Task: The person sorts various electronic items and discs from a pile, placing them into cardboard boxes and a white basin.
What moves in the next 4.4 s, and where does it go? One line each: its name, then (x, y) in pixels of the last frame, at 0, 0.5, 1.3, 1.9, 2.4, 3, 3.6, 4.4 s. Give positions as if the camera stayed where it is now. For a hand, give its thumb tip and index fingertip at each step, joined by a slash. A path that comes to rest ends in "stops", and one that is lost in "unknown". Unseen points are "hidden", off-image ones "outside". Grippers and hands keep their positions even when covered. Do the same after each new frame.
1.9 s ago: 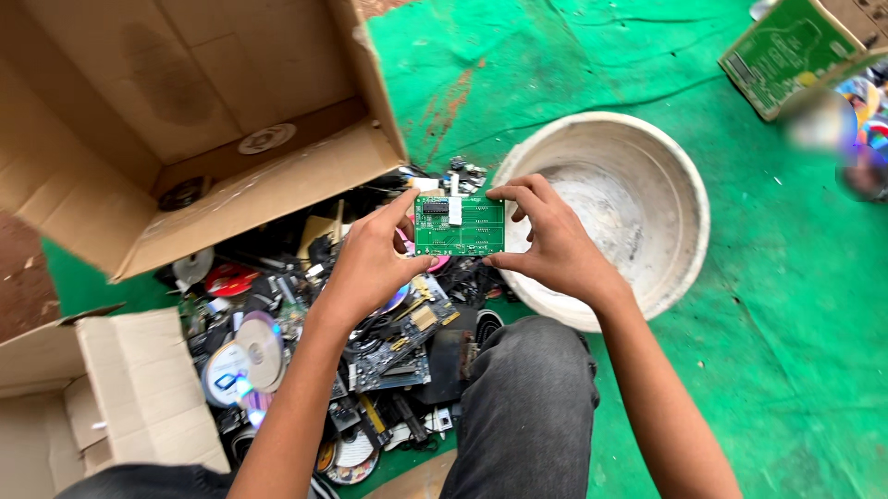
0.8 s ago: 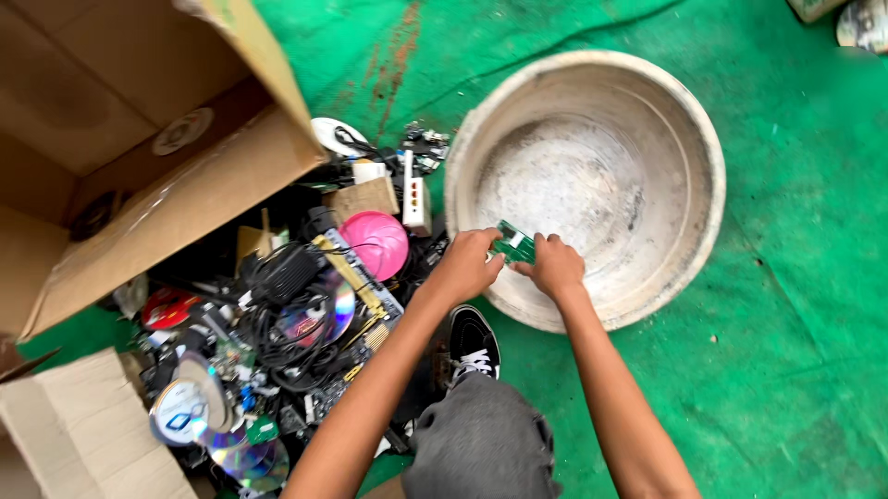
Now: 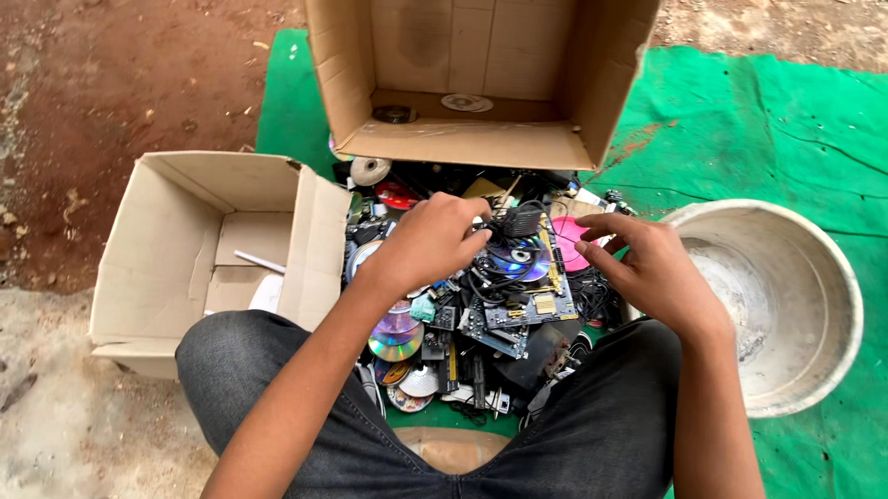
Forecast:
silver disc with red lettering: (407, 262) (407, 262) (403, 258) (409, 234) (490, 202) (484, 207) (483, 201) (478, 178)
left hand: (483, 236)/(485, 224) (412, 234)/(413, 234) (381, 270)/(384, 270) (377, 237)/(379, 230) (443, 209)/(427, 168) (435, 231)/(425, 178) (439, 235)/(428, 179) (449, 186)/(443, 171)
right hand: (578, 248)/(575, 223) (455, 248)/(453, 239) (416, 241)/(413, 234) (434, 220)/(433, 200) (528, 252)/(536, 226) (532, 246)/(550, 200) (525, 223)/(538, 181) (507, 177)/(514, 166)

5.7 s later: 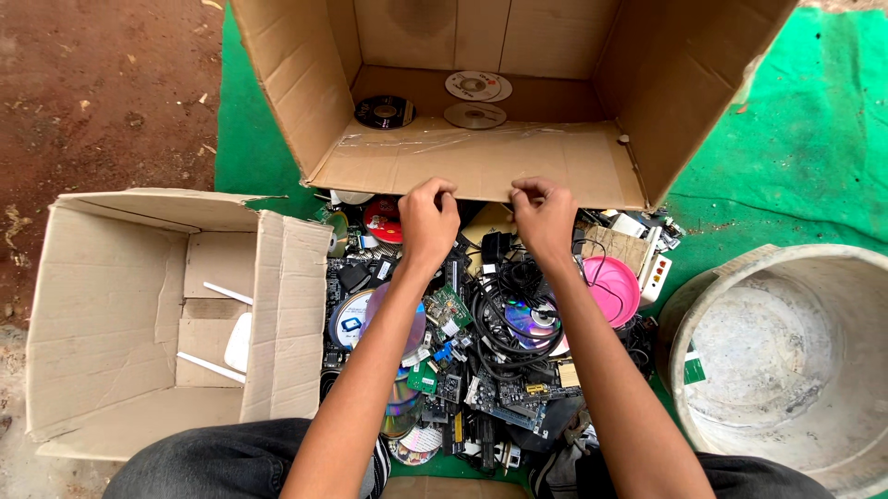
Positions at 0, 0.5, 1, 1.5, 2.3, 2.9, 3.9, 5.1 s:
gold disc: (401, 322) (401, 322) (401, 322) (382, 321) (429, 366) (482, 451) (458, 423) (449, 416)
left hand: (446, 196)/(457, 190) (428, 296)/(442, 291) (376, 346)/(383, 332) (375, 341)/(368, 321) (375, 336)/(385, 311) outside/(428, 382) (406, 472)/(414, 377) outside/(384, 353)
right hand: (512, 194)/(509, 186) (465, 311)/(454, 298) (426, 368)/(417, 351) (390, 306)/(373, 287) (415, 430)/(423, 323) outside/(545, 381) (476, 465)/(536, 376) (475, 479)/(483, 389)

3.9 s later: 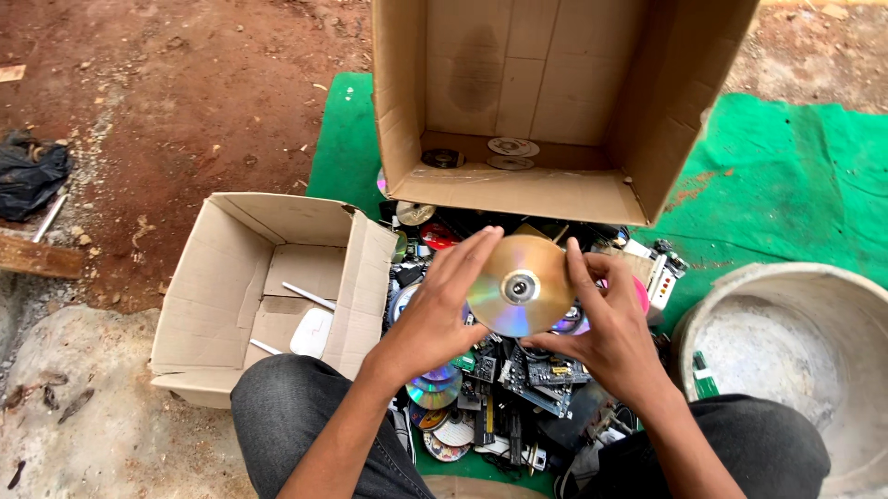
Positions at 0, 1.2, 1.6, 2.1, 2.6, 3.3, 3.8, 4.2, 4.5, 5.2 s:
gold disc: (520, 287) (514, 282) (516, 225) (519, 195) (515, 149) stops
white disc with handwriting: hidden hidden (447, 309) (447, 309) (447, 309) (447, 309) (438, 288) (449, 287) (432, 291) (540, 295)
left hand: (482, 326)/(501, 231) (505, 333)/(472, 245) (506, 271)/(482, 195) (488, 211)/(488, 198) (499, 201)/(501, 195) (481, 280)/(483, 274) (446, 328)/(443, 309) (422, 290)/(425, 280) (415, 304)/(416, 294) (521, 361)/(507, 242)
right hand: (528, 340)/(573, 245) (529, 334)/(537, 269) (533, 272)/(544, 199) (542, 201)/(543, 197) (540, 184)/(541, 182) (515, 274)/(507, 266) (450, 317)/(441, 294) (424, 313)/(415, 293) (428, 323)/(421, 272) (550, 359)/(575, 245)

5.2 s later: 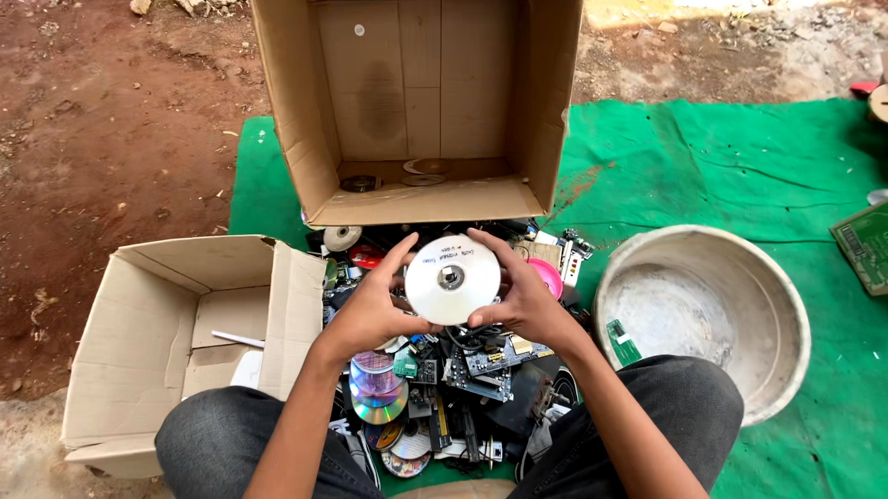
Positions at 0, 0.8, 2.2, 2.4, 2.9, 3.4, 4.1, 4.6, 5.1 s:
white disc with handwriting: (452, 279) (448, 282) (441, 265) (443, 264) (434, 262) (430, 259) (432, 191) (436, 186) (421, 165)
left hand: (438, 333)/(414, 235) (409, 326)/(417, 230) (417, 303)/(393, 234) (400, 288)/(393, 244) (381, 280)/(378, 238) (399, 286)/(387, 251) (418, 199)/(404, 178) (424, 187)/(408, 167) (421, 208)/(421, 202)
right hand: (463, 328)/(471, 228) (477, 328)/(471, 233) (473, 292)/(473, 221) (485, 279)/(482, 218) (473, 273)/(464, 228) (465, 253)/(451, 227) (455, 183)/(457, 169) (455, 190)/(459, 173) (436, 212)/(426, 207)

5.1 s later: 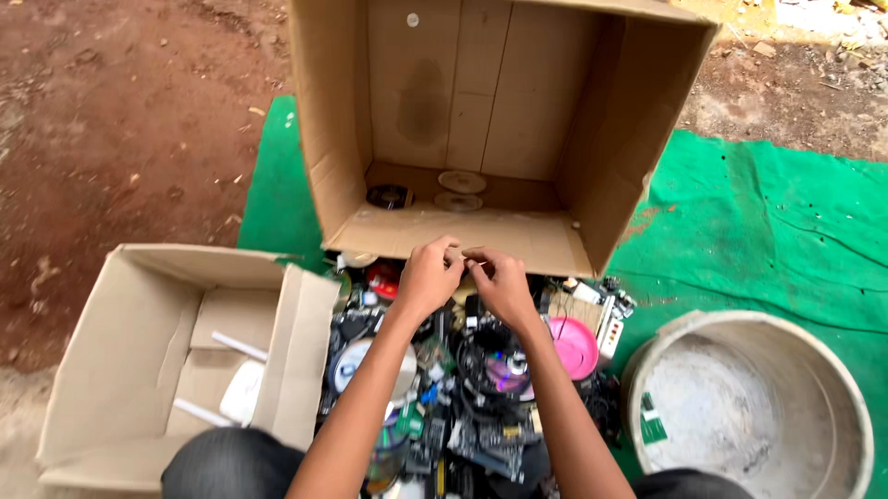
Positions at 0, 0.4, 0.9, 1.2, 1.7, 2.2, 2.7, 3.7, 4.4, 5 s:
small metallic circuit module: hidden hidden (427, 354) (427, 354) (421, 352) (452, 401) (466, 442) (463, 421) (454, 407) (441, 395)
left hand: (456, 259)/(457, 246) (428, 377)/(431, 360) (403, 380)/(402, 362) (411, 370)/(402, 343) (414, 369)/(416, 334) (452, 421)/(458, 367) (456, 457)/(456, 420) (439, 426)/(441, 451) (459, 423)/(430, 412) (458, 435)/(436, 380)
right hand: (473, 263)/(462, 254) (458, 375)/(445, 364) (434, 371)/(428, 361) (422, 354)/(416, 341) (430, 361)/(428, 347) (464, 431)/(461, 379) (490, 459)/(487, 422) (474, 453)/(480, 391) (477, 405)/(461, 430) (460, 411)/(450, 412)

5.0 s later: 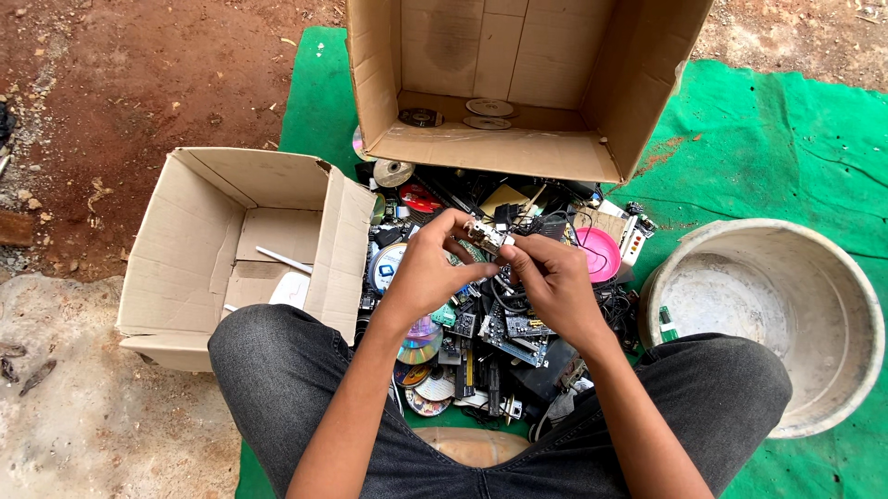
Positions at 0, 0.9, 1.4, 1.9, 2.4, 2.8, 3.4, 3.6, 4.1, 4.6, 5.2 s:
small metallic circuit module: (487, 237) (710, 244) (665, 334) (655, 336) (655, 336) (655, 336) (655, 336) (655, 336) (655, 336) (655, 336) hidden
black power adapter with cable: (546, 226) (546, 226) (546, 226) (546, 226) (546, 226) (546, 226) (541, 224) (544, 221) (549, 211) (533, 197) (486, 217)
left hand: (502, 269)/(481, 230) (694, 271)/(695, 224) (665, 327)/(666, 316) (687, 308)/(690, 309) (606, 264)/(611, 256) (498, 250)/(507, 244) (535, 228)/(530, 197) (548, 232)/(538, 204) (558, 229)/(550, 198) (544, 218)/(537, 168) (489, 237)/(486, 189)
right hand: (505, 247)/(495, 252) (713, 272)/(718, 237) (653, 346)/(661, 337) (724, 325)/(720, 311) (670, 275)/(657, 252) (502, 266)/(488, 251) (549, 238)/(547, 212) (555, 241)/(554, 197) (567, 221)/(564, 192) (526, 275)/(520, 212) (505, 227)/(508, 222)

